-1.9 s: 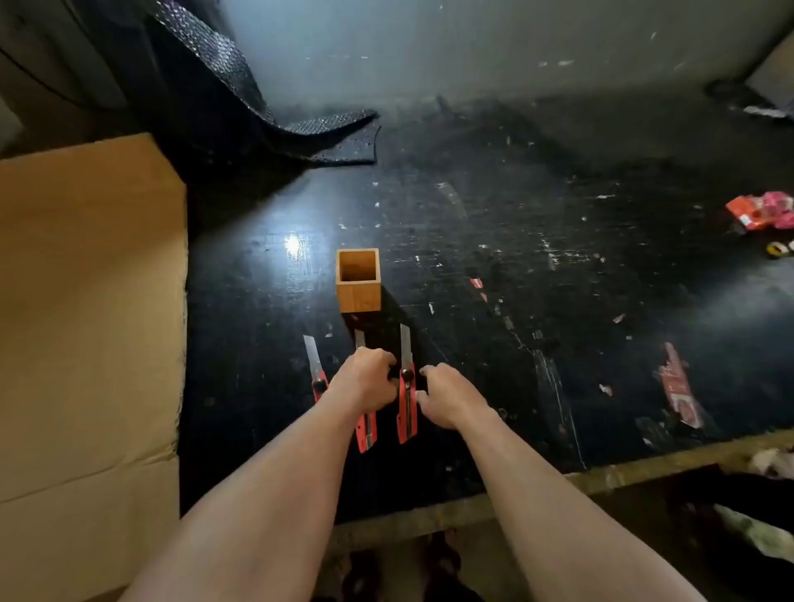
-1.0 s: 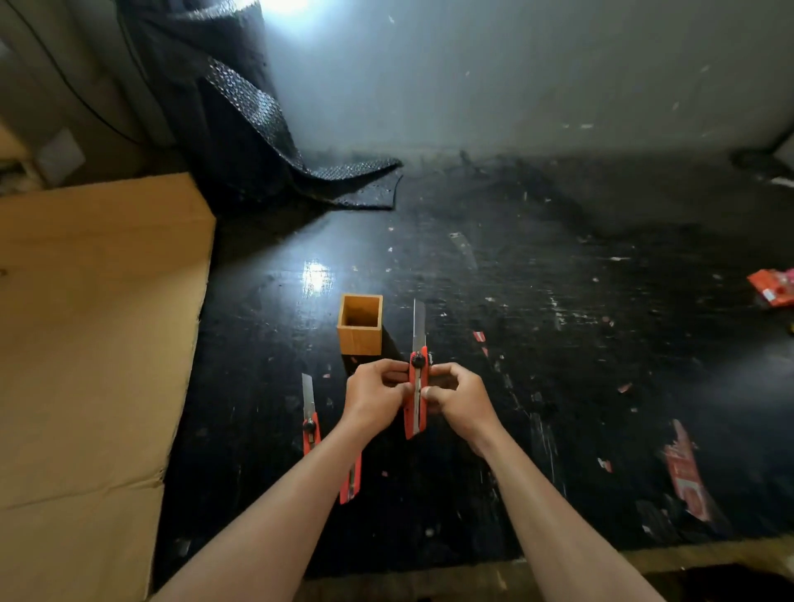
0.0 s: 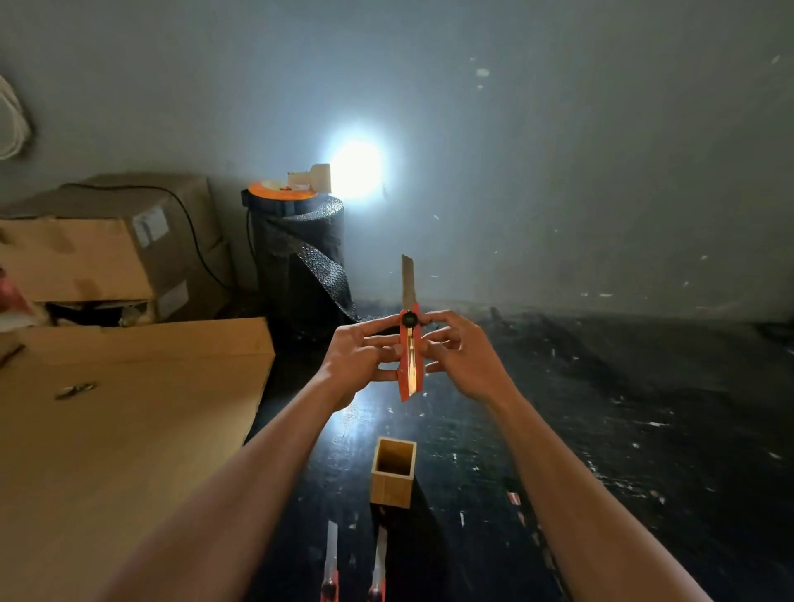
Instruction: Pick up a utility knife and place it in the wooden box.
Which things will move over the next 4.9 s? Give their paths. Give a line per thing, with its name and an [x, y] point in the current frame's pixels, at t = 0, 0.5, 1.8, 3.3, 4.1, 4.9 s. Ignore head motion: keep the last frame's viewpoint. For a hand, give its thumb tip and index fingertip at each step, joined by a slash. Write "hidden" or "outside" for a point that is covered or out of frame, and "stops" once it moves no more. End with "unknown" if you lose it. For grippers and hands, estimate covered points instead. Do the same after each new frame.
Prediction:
red utility knife: [411, 335] [416, 333] [412, 325] [411, 368] [397, 440] [402, 451]
left hand: [402, 353]/[408, 323] [405, 346]/[415, 317] [402, 334]/[410, 302] [390, 377]/[393, 353] [395, 481]/[381, 433] [395, 480]/[370, 436]
right hand: [417, 337]/[417, 320] [422, 316]/[416, 309] [405, 351]/[414, 339] [407, 358]/[411, 349] [402, 430]/[398, 428] [417, 434]/[420, 417]

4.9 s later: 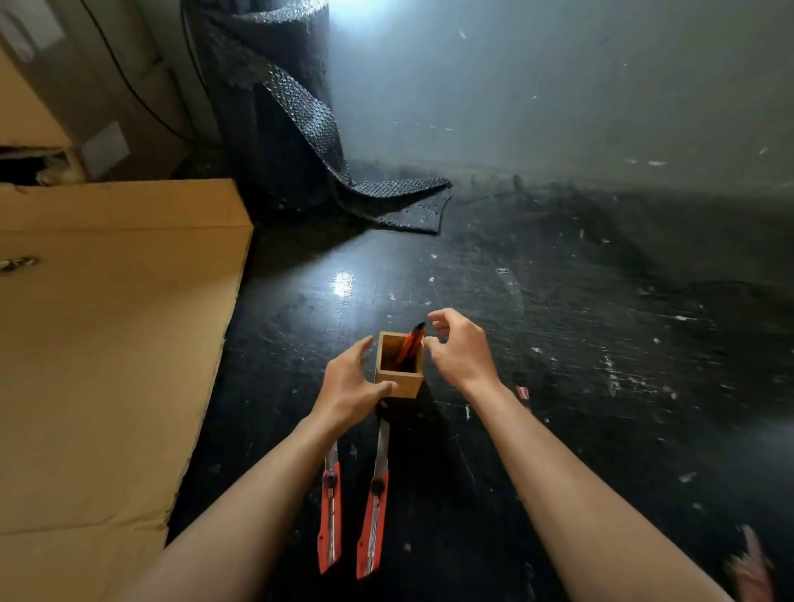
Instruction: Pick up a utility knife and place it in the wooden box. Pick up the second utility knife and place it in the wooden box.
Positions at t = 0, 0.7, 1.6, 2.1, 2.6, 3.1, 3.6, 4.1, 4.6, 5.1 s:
red utility knife: [375, 503] [375, 503] [397, 492] [420, 394] [428, 349] [427, 339] [432, 328] [436, 332] [432, 328] [420, 333]
left hand: [401, 386]/[371, 335] [374, 499]/[376, 474] [386, 482]/[390, 456] [405, 387]/[410, 348] [407, 335]/[416, 287] [407, 314]/[414, 273] [414, 303]/[416, 262] [417, 313]/[424, 271] [415, 317]/[421, 273] [406, 330]/[409, 296]
right hand: [428, 337]/[431, 317] [393, 492]/[396, 466] [402, 486]/[402, 466] [428, 379]/[424, 334] [432, 332]/[417, 310] [425, 365]/[414, 347] [419, 364]/[416, 337] [417, 369]/[426, 345] [425, 371]/[417, 352] [416, 311]/[423, 292]

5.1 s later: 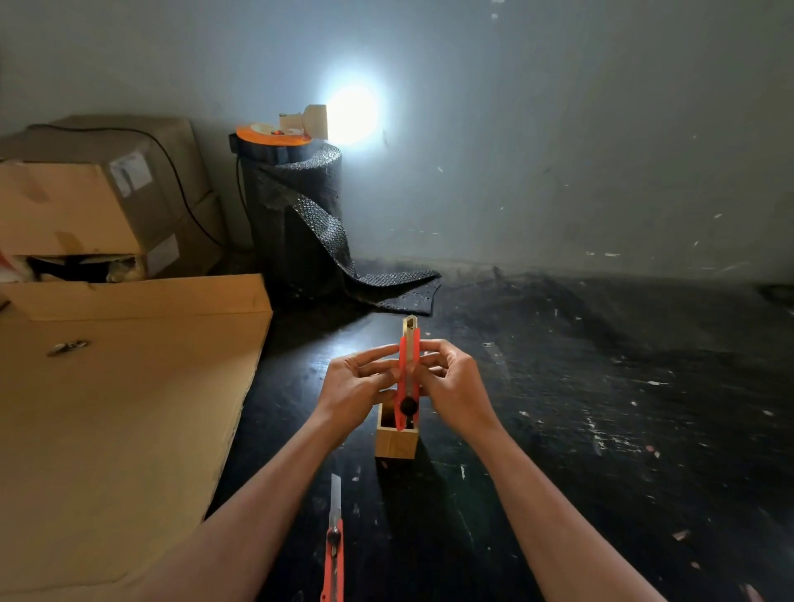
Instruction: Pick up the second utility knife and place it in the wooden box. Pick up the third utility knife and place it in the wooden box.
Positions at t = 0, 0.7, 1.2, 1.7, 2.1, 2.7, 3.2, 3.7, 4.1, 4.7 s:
red utility knife: [408, 371] [392, 386] [386, 396] [406, 415] stops
red utility knife: [334, 549] [334, 549] [334, 549] [334, 549] [334, 549] [334, 559] [354, 493] [395, 381] [421, 355] [421, 350]
left hand: [399, 374]/[400, 349] [399, 427]/[373, 388] [390, 424]/[380, 390] [386, 426]/[376, 397] [346, 486]/[340, 456] [326, 576]/[334, 553] [343, 514]/[354, 488] [385, 411]/[392, 381] [408, 380]/[419, 348] [403, 382]/[420, 348]
right hand: [405, 356]/[411, 344] [396, 373]/[396, 369] [395, 381]/[392, 383] [392, 378]/[392, 365] [364, 459]/[366, 447] [340, 599]/[337, 571] [346, 541]/[357, 506] [405, 412]/[406, 395] [426, 338]/[420, 319] [422, 337]/[425, 319]

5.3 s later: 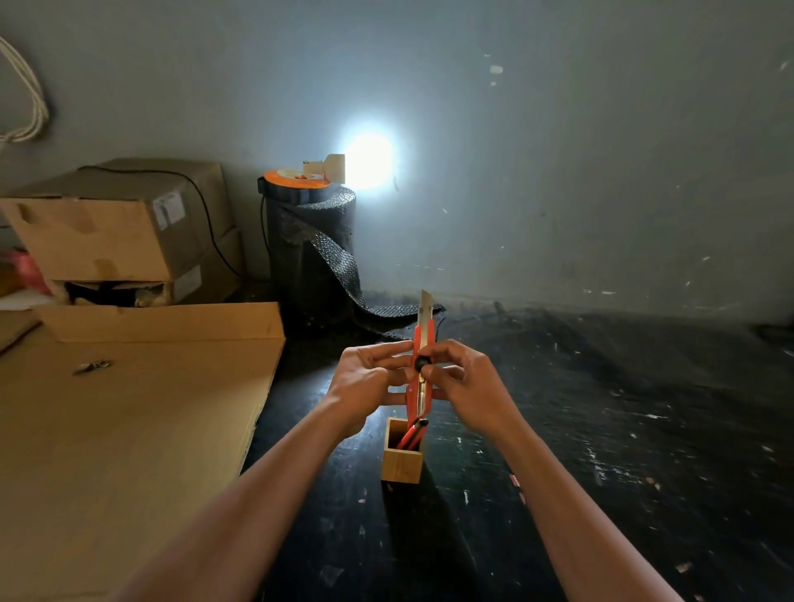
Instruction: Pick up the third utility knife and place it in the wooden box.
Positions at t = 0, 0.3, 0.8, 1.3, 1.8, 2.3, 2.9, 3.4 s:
red utility knife: [421, 360] [420, 360] [415, 349] [410, 350] [414, 354] [416, 371] [413, 396] [399, 424]
left hand: [410, 378]/[420, 349] [413, 373]/[419, 346] [408, 363]/[412, 335] [406, 362]/[407, 335] [409, 365]/[410, 338] [412, 384]/[411, 355] [398, 432]/[391, 404] [396, 454]/[393, 414]
right hand: [424, 367]/[416, 357] [424, 382]/[416, 372] [409, 381]/[418, 364] [412, 383]/[407, 365] [416, 389]/[413, 374] [417, 380]/[423, 366] [415, 388]/[417, 384] [408, 417]/[406, 419]

